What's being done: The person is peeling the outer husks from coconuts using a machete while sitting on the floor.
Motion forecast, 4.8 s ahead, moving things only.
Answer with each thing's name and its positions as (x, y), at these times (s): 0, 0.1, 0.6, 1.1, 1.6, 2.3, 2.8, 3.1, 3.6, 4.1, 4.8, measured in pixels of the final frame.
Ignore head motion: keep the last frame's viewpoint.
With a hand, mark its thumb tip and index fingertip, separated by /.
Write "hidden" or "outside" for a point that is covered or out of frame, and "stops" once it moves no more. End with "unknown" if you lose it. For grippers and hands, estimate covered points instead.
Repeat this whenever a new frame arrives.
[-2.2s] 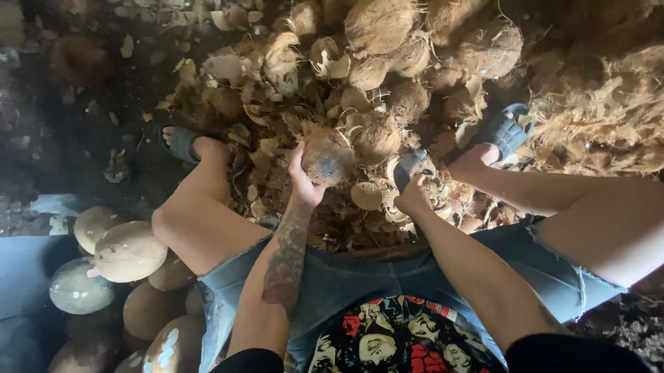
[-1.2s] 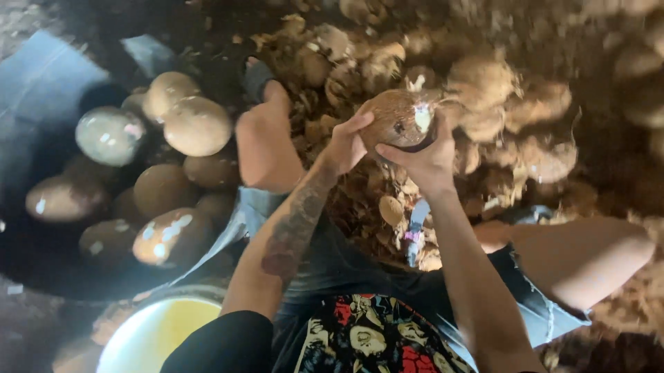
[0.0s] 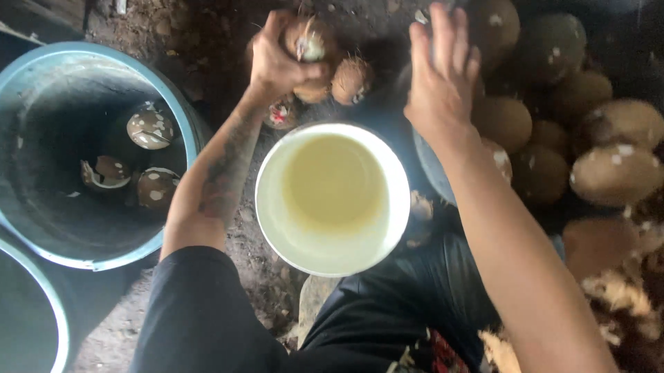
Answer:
small dehusked brown coconut: (299, 45) (295, 43) (272, 68) (265, 68) (299, 97) hidden hidden hidden hidden hidden hidden
left hand: (324, 69)/(296, 15) (310, 69)/(279, 26) (293, 77)/(260, 53) (285, 72)/(247, 60) outside outside outside outside outside outside outside
right hand: (427, 85)/(419, 30) (435, 79)/(422, 17) (415, 70)/(414, 6) (413, 70)/(406, 9) (613, 105)/(659, 55) outside outside outside outside outside outside

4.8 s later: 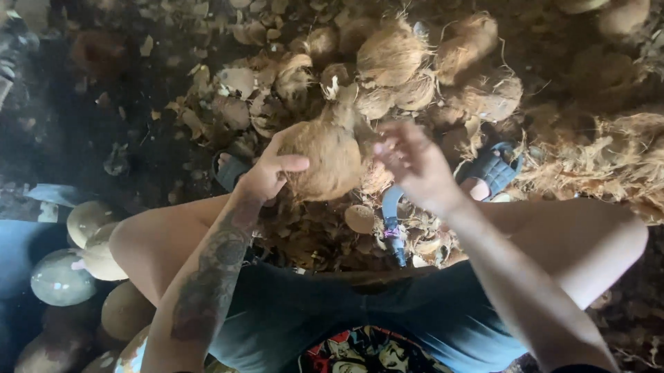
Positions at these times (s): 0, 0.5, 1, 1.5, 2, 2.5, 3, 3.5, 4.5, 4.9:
brown coconut with fibrous husk: (321, 159) (341, 174) (350, 173) (341, 163) (339, 160) (341, 161) (357, 164) (339, 141) (357, 185) (367, 184)
tuft of coconut husk fibers: hidden hidden hidden hidden (438, 104) (416, 120) (397, 135) (436, 113) (396, 132) (384, 137)
left hand: (321, 163)/(314, 122) (347, 188)/(350, 143) (364, 185)/(358, 146) (357, 172)/(347, 133) (344, 159)/(336, 133) (333, 148)/(337, 127) (382, 161)/(353, 141) (339, 134)/(331, 127) (368, 212)/(367, 166) (376, 206)/(366, 159)
right hand: (373, 149)/(375, 128) (357, 162)/(357, 152) (366, 142)/(369, 146) (360, 151)/(380, 132) (433, 109)/(420, 118) (389, 151)/(391, 145) (374, 148)/(374, 146) (413, 125)/(413, 108) (368, 165)/(358, 153) (381, 138)/(384, 144)

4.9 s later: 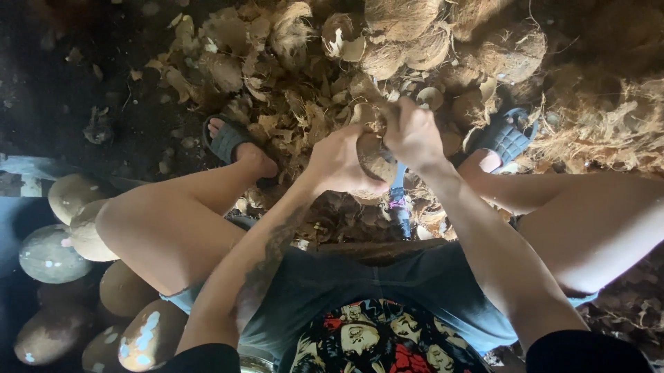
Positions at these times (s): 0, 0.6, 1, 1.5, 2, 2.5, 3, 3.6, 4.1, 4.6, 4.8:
brown coconut with fibrous husk: (373, 163) (365, 158) (367, 161) (367, 154) (374, 144) (372, 151) (375, 167) (384, 156) (389, 164) (397, 170) (365, 170)
tuft of coconut husk fibers: (392, 110) (391, 115) (390, 118) (388, 123) (420, 101) (400, 123) (408, 111) (424, 110) (434, 104) (472, 99) hidden
left hand: (384, 189)/(372, 136) (379, 179)/(362, 129) (382, 178)/(369, 132) (379, 176)/(365, 121) (396, 174)/(374, 115) (376, 183)/(373, 114) (385, 154)/(382, 128) (386, 178)/(392, 122) (394, 188)/(392, 136) (396, 191)/(405, 132) (382, 179)/(379, 136)
right hand: (388, 112)/(391, 118) (359, 139)/(369, 126) (382, 116)/(385, 131) (361, 129)/(370, 118) (398, 88)/(405, 98) (362, 128)/(375, 98) (386, 107)/(392, 110) (462, 67)/(433, 90) (465, 52)/(458, 88) (554, 48)/(521, 60) (657, 57)/(613, 50)

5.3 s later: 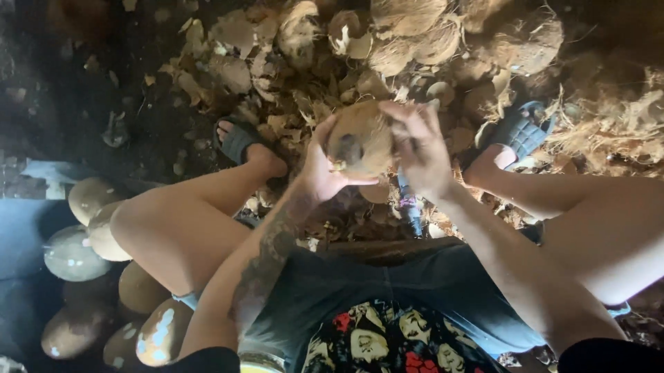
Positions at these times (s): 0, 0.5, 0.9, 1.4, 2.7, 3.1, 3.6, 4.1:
brown coconut with fibrous husk: (361, 141) (359, 137) (364, 143) (360, 135) (354, 156) (364, 150) (365, 152) (339, 132)
left hand: (337, 108)/(363, 113) (335, 108)/(356, 109) (334, 107)/(364, 121) (323, 105)/(344, 111) (343, 139)/(355, 130) (350, 130)/(367, 122) (338, 118)/(364, 134) (316, 101)/(330, 105)
right hand: (395, 130)/(376, 104) (370, 140)/(375, 125) (354, 154)/(358, 151) (431, 97)/(433, 89) (572, 94)/(589, 71) (528, 95)/(541, 81) (396, 130)/(383, 133) (401, 140)/(404, 135)

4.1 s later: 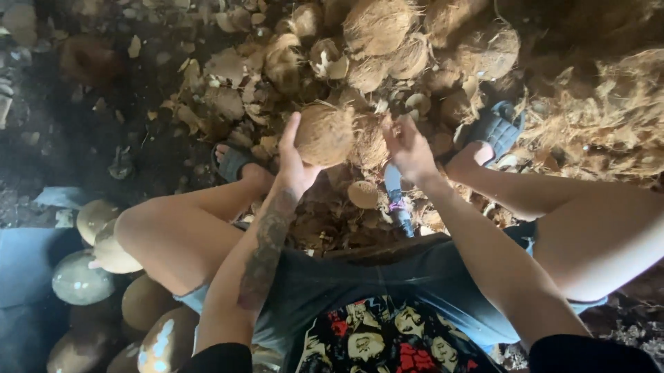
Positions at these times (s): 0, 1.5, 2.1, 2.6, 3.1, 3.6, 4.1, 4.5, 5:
curved machete with dark handle: (394, 194) (406, 174) (462, 198) (421, 202) (406, 196) (399, 189) (374, 200) (364, 188) (357, 183)
brown coconut with fibrous husk: (324, 135) (323, 143) (321, 147) (315, 146) (323, 147) (328, 154) (322, 145) (317, 146) (326, 146)
left hand: (298, 107)/(314, 112) (291, 123)/(313, 119) (296, 141)/(311, 139) (293, 134)/(307, 132) (303, 131)/(310, 129) (312, 136)/(309, 128) (305, 128)/(312, 119) (306, 127)/(312, 126) (303, 122)/(313, 122)
right hand: (384, 138)/(389, 135) (392, 181)/(398, 179) (379, 234)/(375, 226) (379, 247)/(377, 241) (371, 241)/(365, 242) (368, 230)/(369, 244) (371, 226)/(369, 231) (366, 222)/(364, 217) (345, 227)/(352, 223)

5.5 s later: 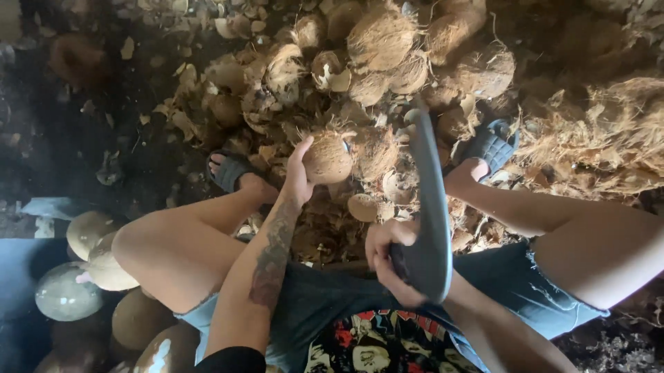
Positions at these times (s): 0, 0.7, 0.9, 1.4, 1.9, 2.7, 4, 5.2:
curved machete with dark handle: (433, 212) (382, 184) (427, 177) (369, 197) (458, 175) (407, 211) (398, 213) (469, 229)
right hand: (381, 252)/(382, 255) (374, 212)/(375, 202) (382, 241)/(393, 232) (368, 225)/(366, 229) (401, 226)/(398, 235) (380, 234)/(379, 235) (378, 237)/(375, 234) (390, 240)/(388, 242)

